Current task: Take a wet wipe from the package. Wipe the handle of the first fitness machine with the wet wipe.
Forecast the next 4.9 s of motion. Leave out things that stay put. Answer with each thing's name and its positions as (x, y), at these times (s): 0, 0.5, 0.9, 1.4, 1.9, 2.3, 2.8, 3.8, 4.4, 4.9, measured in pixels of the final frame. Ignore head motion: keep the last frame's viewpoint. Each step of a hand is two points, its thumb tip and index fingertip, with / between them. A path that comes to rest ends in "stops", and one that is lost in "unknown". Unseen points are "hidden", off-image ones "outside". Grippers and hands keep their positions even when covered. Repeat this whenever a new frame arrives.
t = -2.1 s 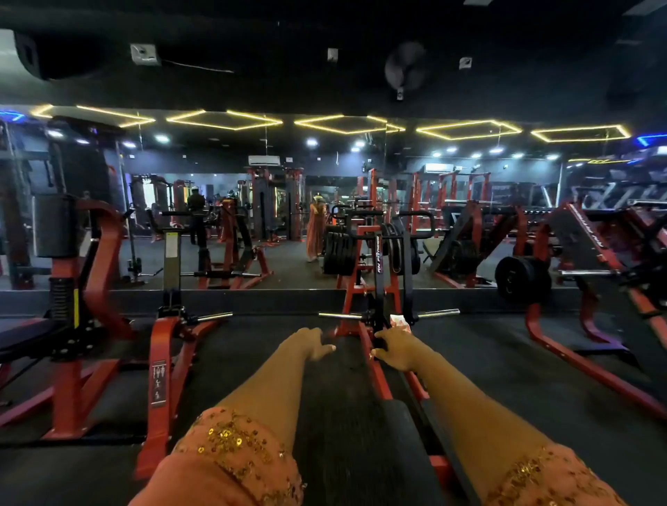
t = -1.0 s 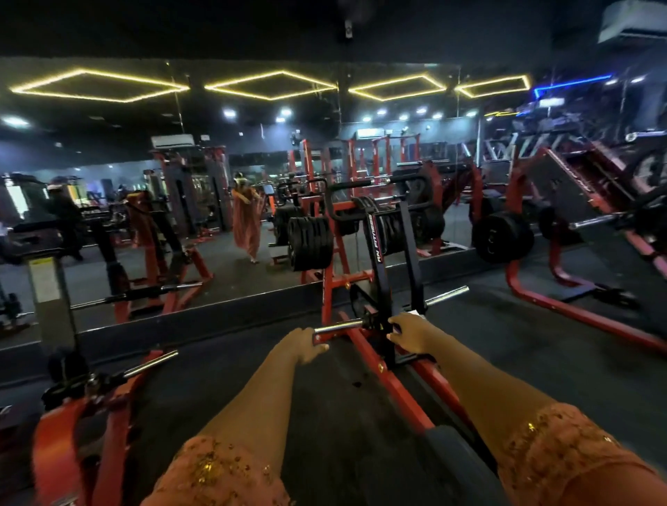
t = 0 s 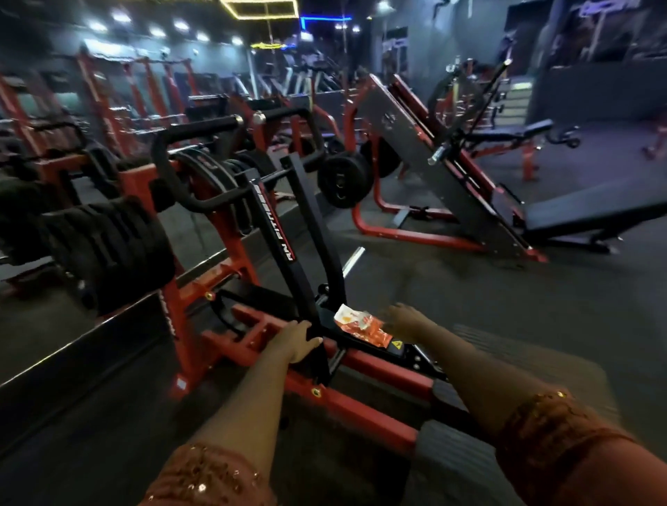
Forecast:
white wet wipe: hidden hidden hidden (363, 319) (361, 321) (361, 306) (360, 283) (225, 236) (245, 195) (223, 194)
left hand: (322, 337)/(311, 326) (331, 299)/(331, 288) (342, 313)/(344, 297) (355, 323)/(359, 311) (352, 324)/(357, 312) (351, 325)/(355, 312) (339, 305)/(341, 303) (169, 202)/(152, 191) (193, 200)/(159, 171) (195, 202)/(162, 171)
right hand: (380, 323)/(380, 307) (373, 290)/(374, 289) (355, 301)/(367, 306) (371, 321)/(373, 315) (359, 331)/(363, 324) (363, 308)/(364, 307) (362, 282)/(362, 283) (229, 230)/(231, 225) (249, 191)/(249, 185) (223, 198)/(221, 191)

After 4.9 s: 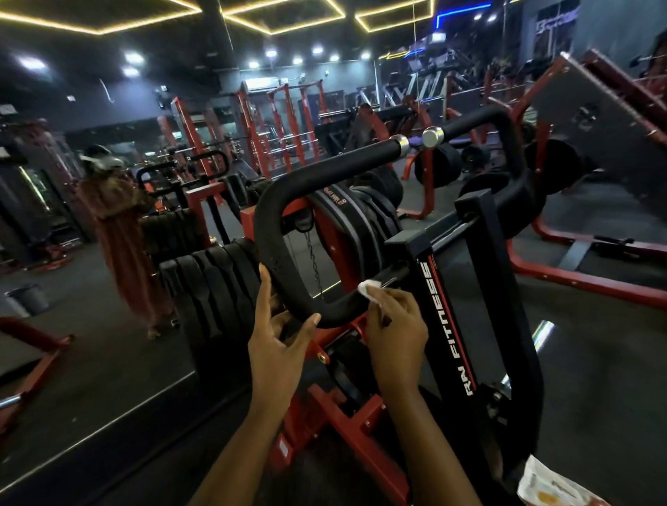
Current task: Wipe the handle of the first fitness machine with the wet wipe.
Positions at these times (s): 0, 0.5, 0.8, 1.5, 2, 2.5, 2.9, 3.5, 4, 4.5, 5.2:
white wet wipe: (369, 289) (395, 273) (380, 306) (378, 325) (375, 254) (371, 267) (368, 277) (376, 271) (354, 318) (317, 312) (309, 298)
left hand: (320, 315)/(265, 265) (320, 317)/(267, 266) (320, 317)/(267, 265) (318, 317)/(267, 268) (323, 317)/(261, 268) (329, 320)/(266, 275) (331, 320)/(263, 273) (323, 320)/(264, 272) (282, 288)/(271, 251) (280, 294)/(269, 252) (232, 290)/(268, 256)
right hand: (369, 299)/(365, 282) (395, 284)/(395, 266) (386, 310)/(390, 293) (387, 307)/(396, 298) (382, 269)/(371, 251) (346, 295)/(334, 292) (376, 273)/(369, 273) (380, 289)/(372, 273) (361, 317)/(368, 302) (313, 317)/(318, 292) (326, 328)/(303, 301)

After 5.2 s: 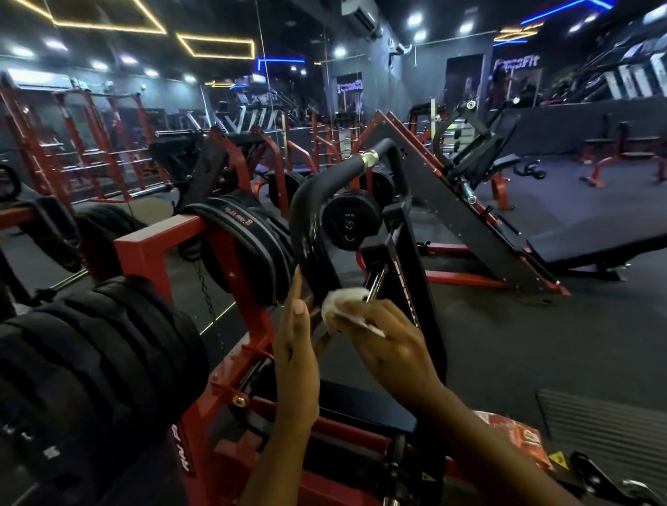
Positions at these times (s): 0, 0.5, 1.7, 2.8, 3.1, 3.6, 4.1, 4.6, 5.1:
white wet wipe: (343, 306) (327, 261) (330, 257) (312, 182) (305, 185) (310, 183) (345, 154) (364, 160) (363, 195)
left hand: (314, 303)/(307, 267) (324, 303)/(306, 268) (354, 303)/(324, 274) (349, 278)/(328, 244) (328, 222)/(319, 178) (323, 222)/(303, 186) (329, 200)/(328, 160) (331, 200)/(332, 157) (328, 202)/(325, 157)
right hand: (365, 331)/(339, 310) (339, 286)/(328, 267) (329, 256)/(322, 229) (329, 196)/(316, 173) (330, 203)/(310, 182) (324, 202)/(306, 181) (355, 175)/(341, 162) (366, 176)/(361, 159) (369, 190)/(373, 176)

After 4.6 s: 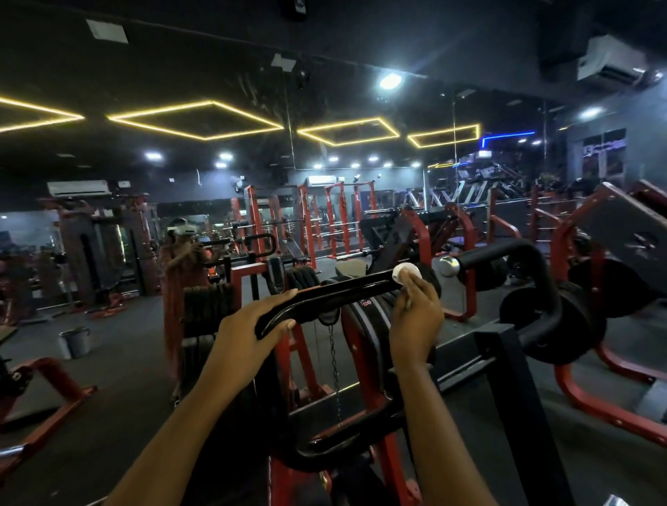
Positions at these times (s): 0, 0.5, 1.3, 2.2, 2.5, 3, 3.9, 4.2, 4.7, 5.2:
white wet wipe: (405, 273) (373, 314) (370, 313) (300, 286) (370, 272) (347, 277) (416, 280) (418, 287) (421, 295) (444, 351)
left hand: (293, 319)/(296, 281) (290, 320)/(292, 280) (290, 319)/(292, 280) (288, 321)/(290, 284) (288, 322)/(293, 286) (309, 306)/(313, 269) (394, 281)/(401, 249) (394, 280)/(402, 248) (389, 286)/(395, 255) (400, 359)/(406, 311)
right hand: (403, 291)/(404, 272) (383, 311)/(391, 295) (376, 306)/(380, 298) (322, 287)/(300, 277) (396, 277)/(372, 268) (370, 279)/(353, 271) (419, 268)/(410, 259) (421, 272)/(417, 260) (423, 279)/(422, 270) (444, 327)/(441, 318)

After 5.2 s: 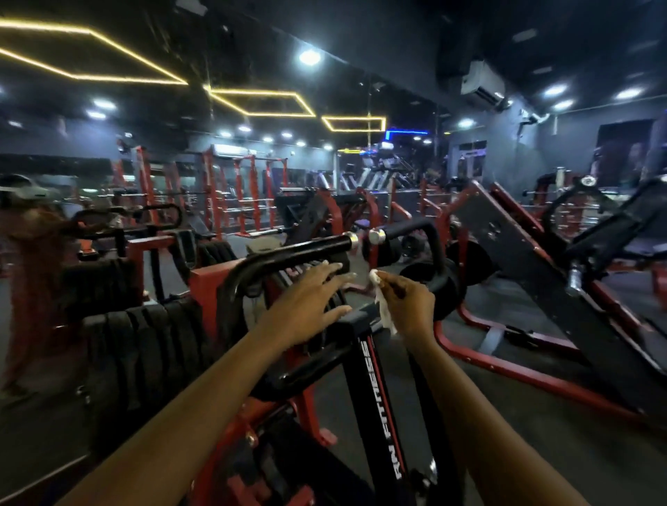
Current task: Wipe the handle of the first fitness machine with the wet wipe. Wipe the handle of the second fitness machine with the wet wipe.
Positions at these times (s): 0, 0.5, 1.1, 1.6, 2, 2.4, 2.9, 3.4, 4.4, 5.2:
white wet wipe: (380, 298) outside hidden hidden hidden hidden hidden hidden outside (581, 259)
left hand: (352, 304)/(355, 267) outside unknown
right hand: (382, 279)/(378, 273) outside unknown

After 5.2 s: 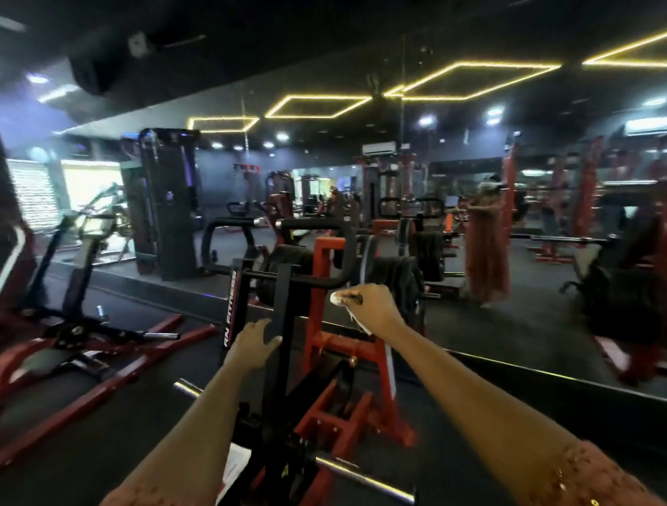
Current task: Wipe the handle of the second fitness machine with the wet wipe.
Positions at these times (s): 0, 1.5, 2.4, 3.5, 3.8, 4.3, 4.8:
white wet wipe: (338, 299) (301, 274) (297, 273) (304, 274) (327, 278) stops
left hand: (280, 339)/(267, 321) (298, 282)/(287, 258) (296, 290)/(291, 263) (295, 288)/(290, 263) (296, 289)/(289, 263) (297, 293)/(290, 264) (312, 285)/(317, 264)
right hand: (341, 301)/(336, 298) (304, 275)/(299, 274) (303, 287)/(295, 275) (308, 271)/(308, 275) (326, 274)/(326, 278) (325, 274)/(323, 274) (333, 289)/(329, 283)

